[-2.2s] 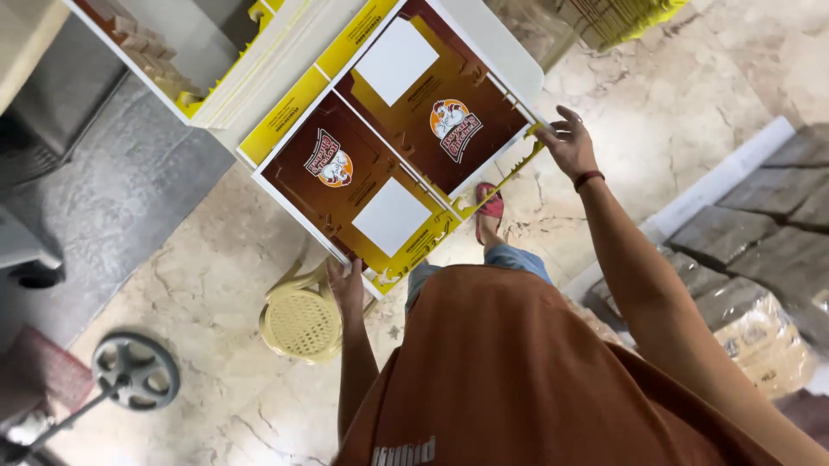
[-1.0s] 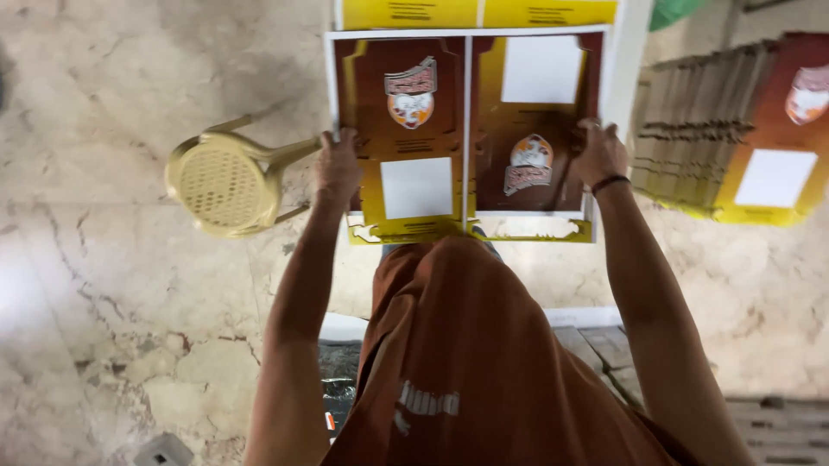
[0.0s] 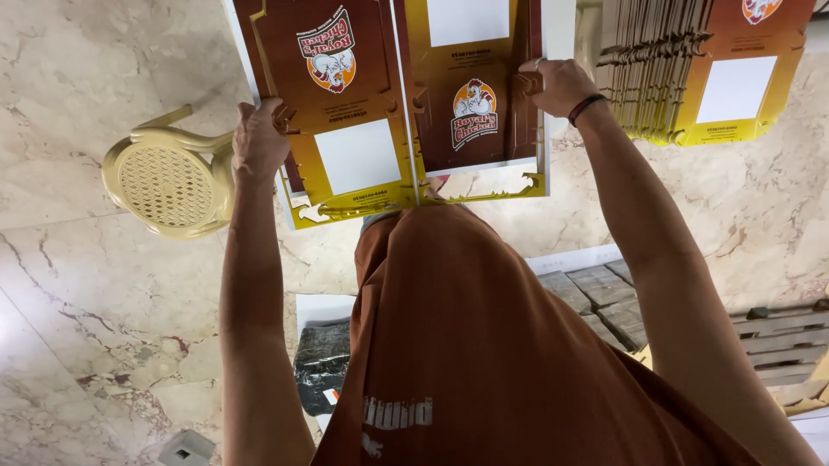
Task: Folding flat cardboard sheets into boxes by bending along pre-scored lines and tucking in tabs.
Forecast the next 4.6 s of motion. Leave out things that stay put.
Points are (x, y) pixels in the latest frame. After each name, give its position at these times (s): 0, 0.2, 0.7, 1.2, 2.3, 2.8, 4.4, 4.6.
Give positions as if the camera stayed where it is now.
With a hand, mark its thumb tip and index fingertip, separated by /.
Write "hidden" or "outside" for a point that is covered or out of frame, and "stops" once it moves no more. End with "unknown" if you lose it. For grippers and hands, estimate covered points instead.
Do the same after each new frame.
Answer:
cardboard offcut frame: (405, 93) (405, 91) (401, 87) (405, 87) (407, 95) (417, 96) outside outside
left hand: (270, 144)/(280, 100) (270, 144)/(279, 101) (271, 145)/(281, 101) (272, 140)/(281, 104) (270, 137)/(279, 103) (280, 141)/(292, 108) outside outside
right hand: (538, 94)/(522, 67) (542, 94)/(526, 70) (535, 98)/(525, 64) (533, 124)/(556, 78) (555, 81)/(531, 74) (563, 85)/(540, 67) outside outside

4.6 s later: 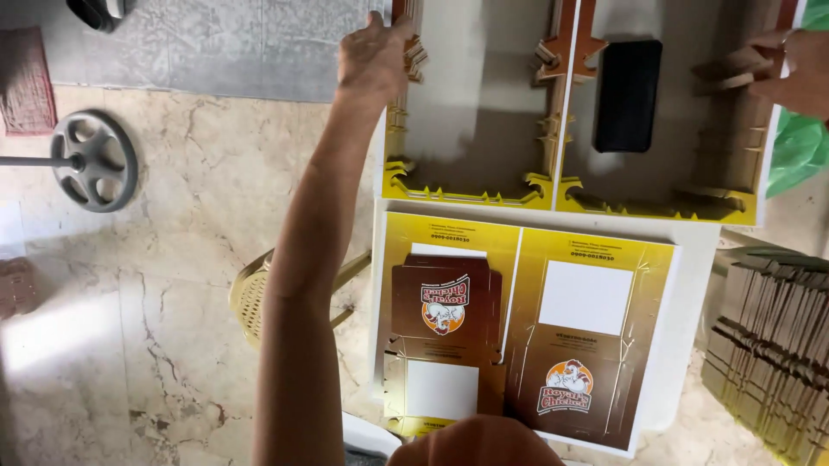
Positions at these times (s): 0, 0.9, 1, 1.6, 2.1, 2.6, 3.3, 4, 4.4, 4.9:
cardboard offcut frame: (567, 91) (573, 78) (574, 82) (580, 84) (578, 67) (572, 86) (577, 89) (583, 83) (597, 155) (597, 155)
left hand: (413, 81)/(411, 29) (412, 76)/(422, 39) (408, 74)/(423, 29) (456, 65)/(466, 1) (417, 38)/(418, 18) (404, 73)/(417, 32) (404, 58)/(429, 16) (407, 74)/(431, 36) (381, 157)/(326, 113) (419, 404)/(391, 377)
right hand: (751, 80)/(752, 35) (759, 84)/(774, 66) (758, 84)/(761, 38) (762, 82)/(760, 52) (760, 86)/(759, 51) (767, 91)/(799, 58) (762, 84)/(781, 50) (784, 89)/(775, 61) (774, 196)/outside (506, 421)/(505, 394)

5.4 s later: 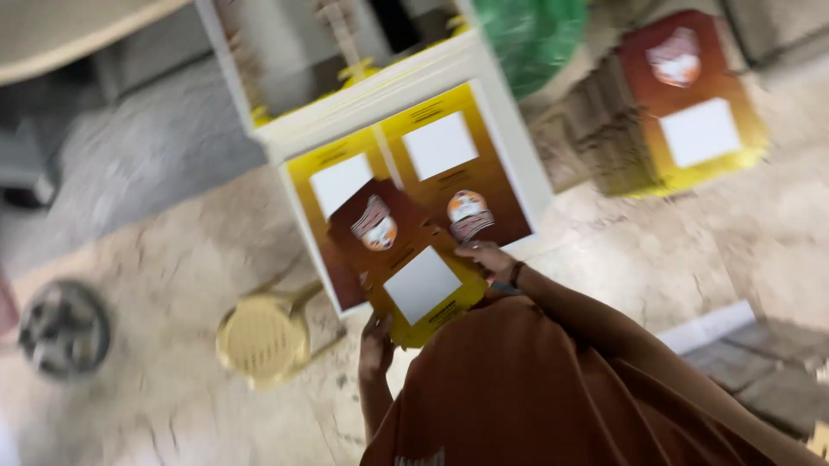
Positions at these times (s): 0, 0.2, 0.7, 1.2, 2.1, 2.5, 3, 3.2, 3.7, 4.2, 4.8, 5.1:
die-cut chicken box blanks: (403, 261) (431, 229) (682, 118) (683, 101) (678, 107) stops
printed two-panel cardboard sheets: (412, 188) (412, 188) (412, 188) (412, 188) (399, 201) (397, 200) (394, 197) (391, 196) (393, 198) (401, 218) (412, 219) (411, 220)
left hand: (392, 315)/(386, 301) (427, 281)/(416, 264) (578, 214)/(568, 200) (475, 284)/(463, 279) (327, 290)/(319, 288) (328, 288)/(321, 286) (327, 285)/(320, 281) (324, 287)/(318, 279) (323, 288)/(321, 281) (326, 316)/(317, 298) (464, 252)/(444, 223) (519, 240)/(487, 192)
right hand: (462, 242)/(464, 247) (521, 216)/(491, 243) (718, 152)/(718, 151) (718, 143)/(715, 151) (527, 215)/(533, 214) (526, 220)/(531, 222) (524, 217)/(531, 218) (522, 215)/(534, 217) (505, 213)/(517, 214) (504, 248)/(509, 255) (524, 256)/(528, 260) (520, 260)/(536, 269)

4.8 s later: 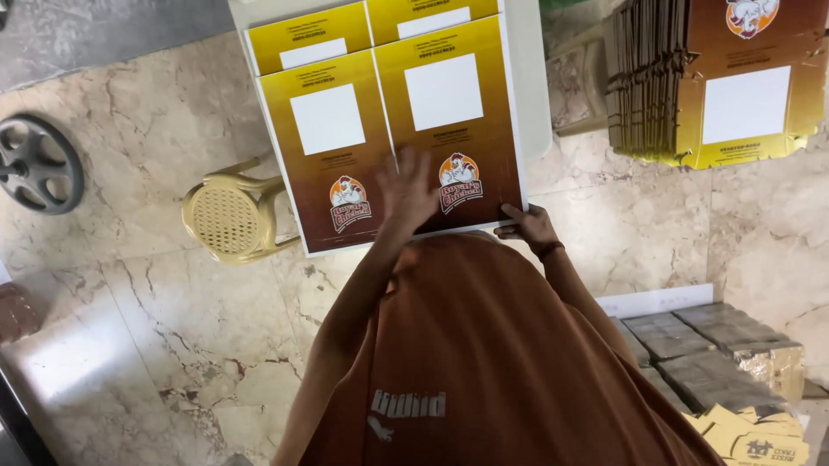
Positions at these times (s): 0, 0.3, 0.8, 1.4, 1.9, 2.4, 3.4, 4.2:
printed two-panel cardboard sheets: (390, 140) (389, 140) (392, 140) (388, 139) (382, 138) (383, 124) (382, 144) (371, 143)
left hand: (438, 189)/(424, 152) (501, 188)/(482, 126) (502, 186)/(484, 124) (489, 167)/(479, 132) (486, 136)/(481, 75) (463, 132)/(482, 73) (481, 127)/(477, 72) (421, 193)/(444, 138)
right hand: (500, 207)/(505, 210) (496, 209)/(512, 220) (504, 207)/(512, 224) (499, 197)/(514, 209) (503, 136)/(490, 160) (507, 125)/(495, 150) (539, 135)/(535, 150) (407, 213)/(405, 222)

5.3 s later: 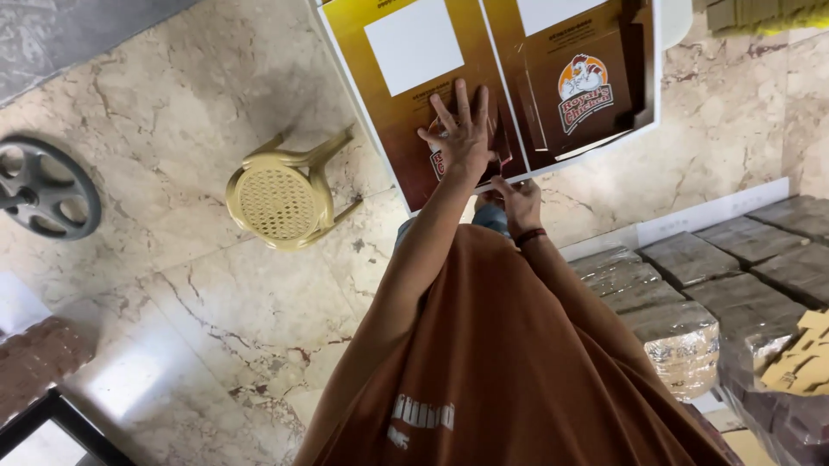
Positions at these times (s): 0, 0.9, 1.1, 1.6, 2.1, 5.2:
printed two-panel cardboard sheets: (499, 71) (502, 88) (495, 73) (506, 49) (502, 35) hidden
left hand: (496, 161)/(483, 90) (458, 161)/(443, 108) (412, 177)/(389, 173) (406, 164)/(428, 174) (385, 140)/(410, 159) unknown
right hand: (490, 177)/(503, 190) (446, 206)/(440, 216) (423, 220)/(433, 220) (416, 164)/(449, 175) (406, 131)/(435, 149) unknown

